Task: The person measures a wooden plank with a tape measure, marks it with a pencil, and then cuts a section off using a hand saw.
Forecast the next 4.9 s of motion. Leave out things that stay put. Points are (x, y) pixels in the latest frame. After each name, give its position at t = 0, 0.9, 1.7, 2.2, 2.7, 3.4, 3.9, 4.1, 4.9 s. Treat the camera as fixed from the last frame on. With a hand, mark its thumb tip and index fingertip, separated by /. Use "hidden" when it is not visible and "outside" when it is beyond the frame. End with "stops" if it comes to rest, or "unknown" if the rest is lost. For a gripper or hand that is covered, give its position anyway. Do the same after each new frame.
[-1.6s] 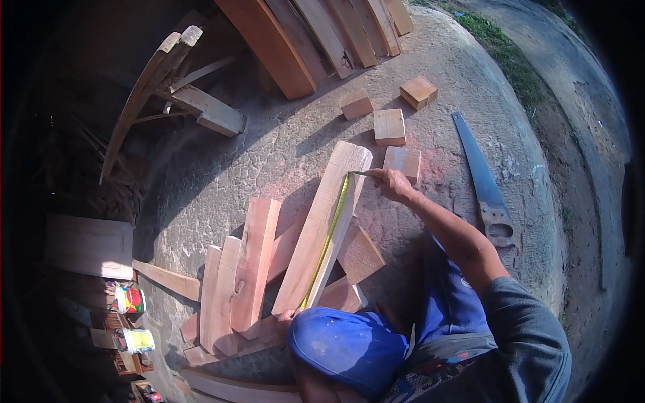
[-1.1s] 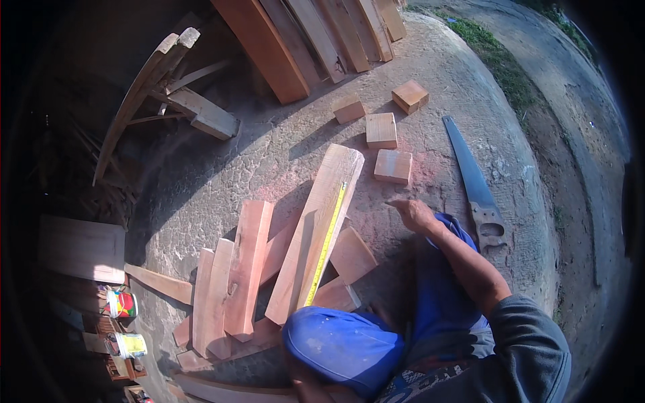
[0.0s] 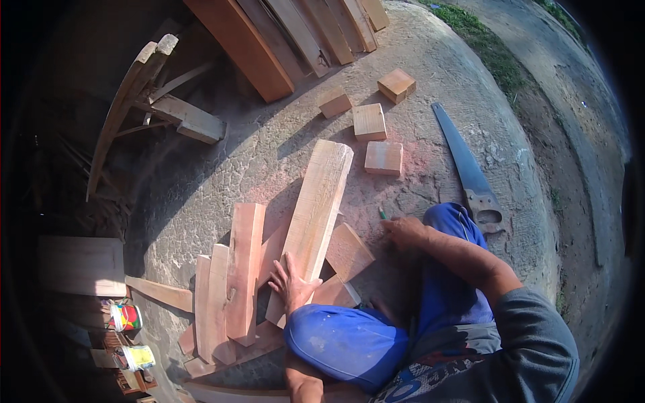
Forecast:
thick pale wooden plank: (312, 230) (283, 243) (293, 265) (278, 267) stops
hand saw: (471, 173) (471, 173) (470, 169) (348, 187) (317, 212) (309, 205) (320, 212) (347, 221) (282, 203)
green pencil: (384, 216) (373, 227) stops
left hand: (316, 283)/(287, 255) (281, 282)/(259, 272) (301, 302)/(278, 289) (281, 290)/(259, 281) (293, 208)/(278, 214) (281, 205)/(276, 217) (279, 208)/(275, 219) stops
right hand: (390, 240)/(383, 225) (407, 199)/(403, 189) (485, 224)/(479, 200) (401, 222)/(404, 193) (365, 241)/(358, 215) (360, 231)/(350, 209) (376, 239)/(365, 215) (412, 251)/(402, 228) (327, 225)/(317, 204)

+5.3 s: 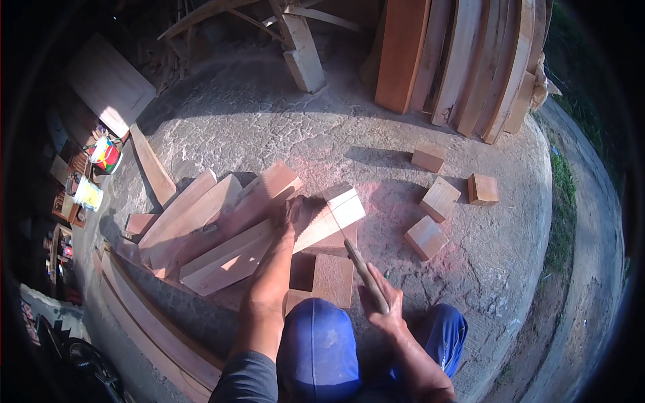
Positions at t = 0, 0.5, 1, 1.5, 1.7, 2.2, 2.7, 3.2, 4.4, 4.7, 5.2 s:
hand saw: (346, 240) (352, 251) (355, 255) (365, 276) (328, 206) (335, 209) (328, 202) (331, 203) (343, 230) (342, 227) (344, 233)
right hand: (363, 289)/(372, 264) (371, 301)/(375, 276) (372, 306)/(380, 280) (385, 331)/(390, 306) (348, 256)/(351, 231) (353, 264)/(357, 238) (349, 259)/(354, 233) (352, 265)/(355, 238) (367, 292)/(371, 265) (363, 284)/(367, 253) (365, 290)/(369, 260)

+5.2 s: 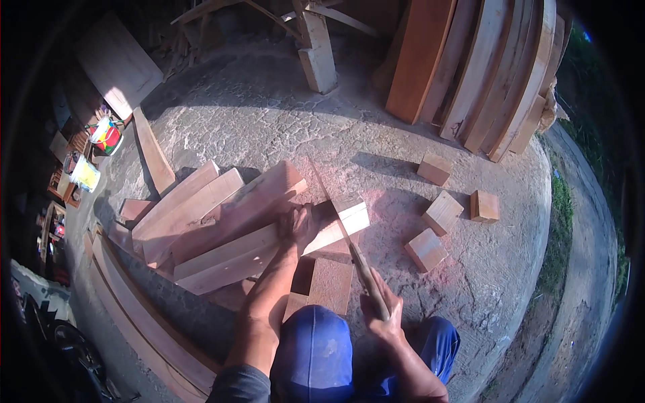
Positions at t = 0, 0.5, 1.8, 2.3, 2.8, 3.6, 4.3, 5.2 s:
hand saw: (349, 240) (359, 261) (342, 221) (336, 208) (335, 211) (371, 295) (345, 238) (372, 303)
left hand: (311, 212)/(307, 211) (309, 207)/(306, 209) (312, 206)/(307, 207) (309, 213)/(305, 212) (309, 210)/(305, 212) (307, 198)/(305, 202) (314, 214)/(309, 214) (313, 206)/(309, 208)
right hand: (365, 299)/(372, 269) (374, 319)/(380, 285) (360, 285)/(364, 255) (351, 267)/(357, 237) (352, 263)/(356, 236) (391, 365)/(397, 340) (355, 295)/(366, 267) (391, 377)/(394, 343)

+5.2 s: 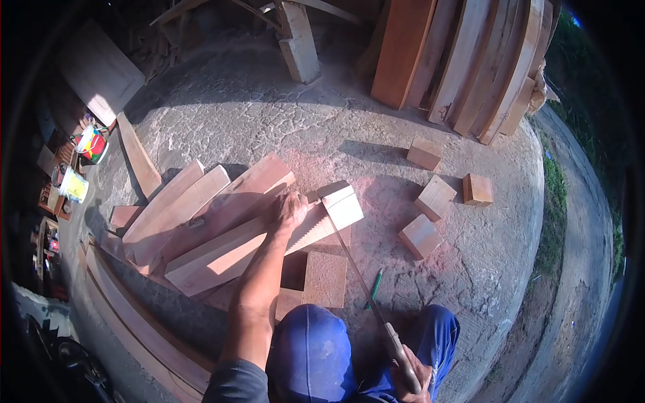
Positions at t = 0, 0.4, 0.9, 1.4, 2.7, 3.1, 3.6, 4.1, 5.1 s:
hand saw: (369, 295) (345, 246) (338, 227) (330, 208) (367, 291) (360, 274) (349, 254) (341, 237) (335, 223)
left hand: (301, 198)/(298, 201) (301, 202)/(298, 204) (303, 202)/(298, 205) (303, 213)/(301, 211) (302, 200)/(296, 201) (300, 199)/(296, 200) (299, 201)/(295, 201) (301, 201)/(298, 204) (300, 211)/(296, 208)
right hand: (394, 370)/(394, 335) (366, 309)/(371, 280) (360, 289)/(361, 260) (350, 261)/(353, 233) (395, 363)/(394, 339) (382, 338)/(387, 310) (369, 318)/(374, 288) (363, 298)/(364, 269) (353, 274)/(356, 245)

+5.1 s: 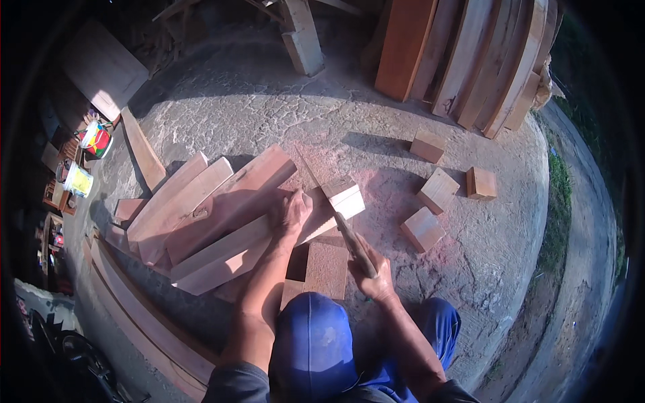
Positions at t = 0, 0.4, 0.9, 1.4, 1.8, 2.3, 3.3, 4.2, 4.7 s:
thick pale wooden plank: (265, 239) (266, 242) (278, 255) (272, 237) (276, 238) (274, 236) (273, 236) (269, 227) (269, 226)
hand saw: (337, 214) (330, 203) (349, 236) (340, 202) (341, 203) (340, 209) (359, 236) (378, 273) (374, 265)
left hand: (303, 202)/(299, 200) (304, 199)/(299, 198) (318, 213)/(314, 216) (317, 207)/(307, 188) (309, 208)/(310, 199) (308, 204)/(308, 197) (311, 203)/(308, 190) (318, 205)/(310, 186) (317, 203)/(310, 187)
right hand: (354, 266)/(357, 236) (346, 252)/(349, 224) (359, 297)/(372, 270) (356, 252)/(364, 227) (356, 253)/(360, 226) (355, 257)/(361, 231) (383, 298)/(385, 268) (411, 348)/(413, 322) (403, 342)/(407, 314)

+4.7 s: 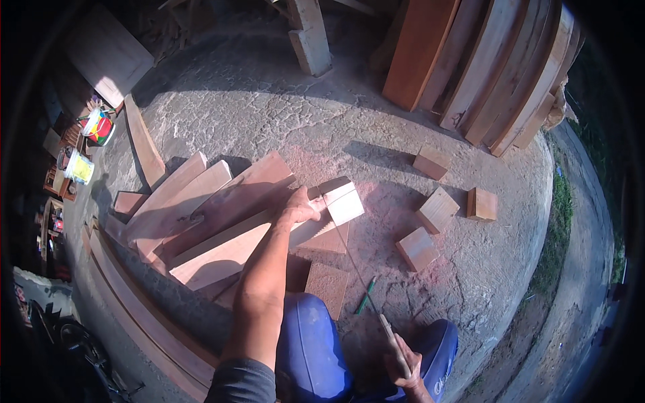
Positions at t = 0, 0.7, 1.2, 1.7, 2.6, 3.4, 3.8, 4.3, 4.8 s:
hand saw: (365, 285) (350, 252) (356, 271) (362, 286) (365, 284) (338, 226) (365, 286) (366, 289) (368, 293)
right hand: (385, 360)/(391, 335) (370, 312)/(374, 285) (376, 333)/(378, 308) (382, 349)/(387, 325) (388, 350)/(392, 326) (358, 279)/(359, 253) (386, 350)/(389, 326) (389, 359)/(392, 337) (392, 360)/(396, 339)

